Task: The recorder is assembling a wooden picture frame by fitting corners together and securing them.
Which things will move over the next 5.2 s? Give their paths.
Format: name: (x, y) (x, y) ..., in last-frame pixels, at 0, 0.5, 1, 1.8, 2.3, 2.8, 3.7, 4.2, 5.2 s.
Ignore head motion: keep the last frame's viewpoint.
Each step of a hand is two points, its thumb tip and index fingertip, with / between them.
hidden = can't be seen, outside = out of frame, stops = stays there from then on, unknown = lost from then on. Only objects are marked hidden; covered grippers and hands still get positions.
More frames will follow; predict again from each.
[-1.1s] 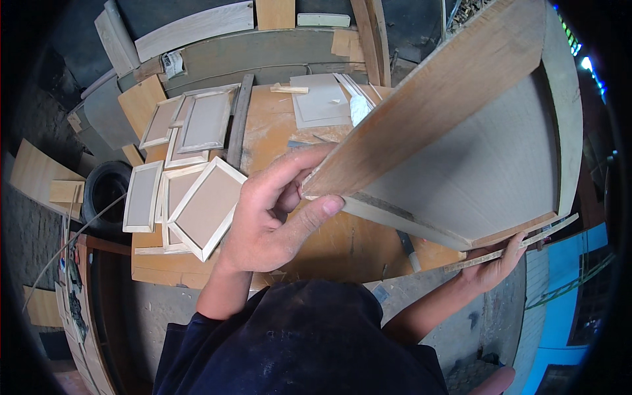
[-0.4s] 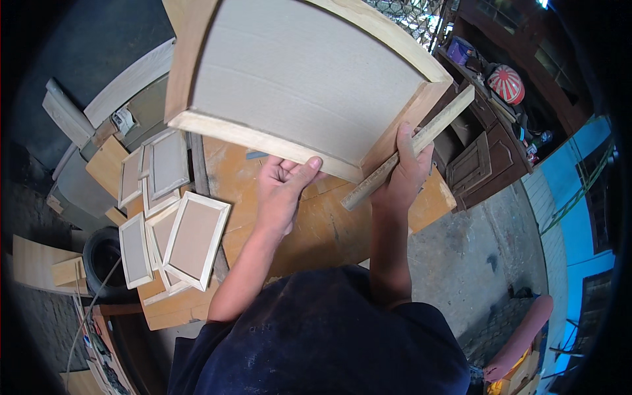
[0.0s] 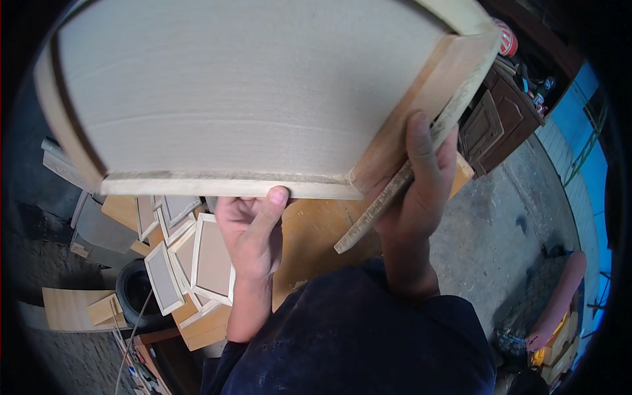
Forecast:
large wooden picture frame with grey backing: (242, 94) (253, 86) (294, 84) (317, 95) (330, 122) (354, 171) (377, 203) (388, 216) (403, 212)
long thin wooden strip: (430, 143) (424, 137) (407, 159) (415, 183) (435, 208) (470, 217) (486, 229) (520, 234) (525, 231)
left hand: (276, 190)/(260, 162) (289, 183)/(273, 158) (277, 143)/(265, 133) (303, 161)/(295, 150) (206, 170)/(212, 160) (245, 195)/(239, 183) (262, 170)/(257, 165) (239, 193)/(238, 184) (256, 199)/(241, 166)
right hand: (422, 113)/(414, 90) (413, 113)/(411, 96) (411, 124)/(393, 108) (426, 145)/(402, 129) (449, 158)/(423, 143) (484, 183)/(471, 155) (488, 227)/(491, 185) (500, 253)/(515, 208) (508, 250)/(526, 207)

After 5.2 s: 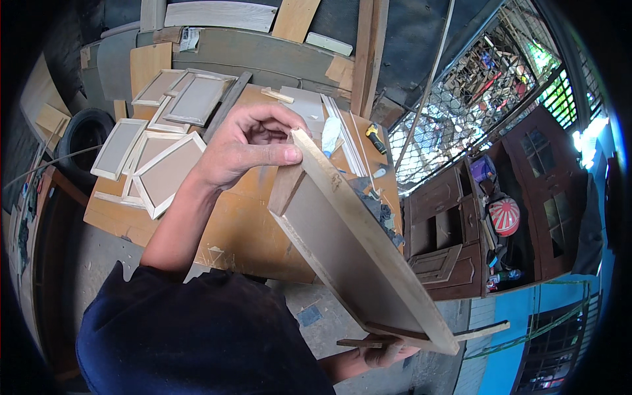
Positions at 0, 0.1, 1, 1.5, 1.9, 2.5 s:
large wooden picture frame with grey backing: (355, 252) (352, 249) (321, 200) (274, 232) (266, 244) (262, 255)
long thin wooden strip: (420, 341) (419, 335) (349, 277) (311, 320) (271, 309) (262, 302)
left hand: (293, 157)/(302, 132) (300, 156)/(310, 131) (305, 268)/(309, 250) (253, 272)/(259, 262) (239, 261)/(237, 249) (252, 257)/(258, 236)
right hand: (400, 343)/(431, 327) (402, 337)/(430, 320) (353, 263)/(356, 259) (304, 313)/(308, 312) (254, 321)/(266, 322) (268, 305)/(262, 305)

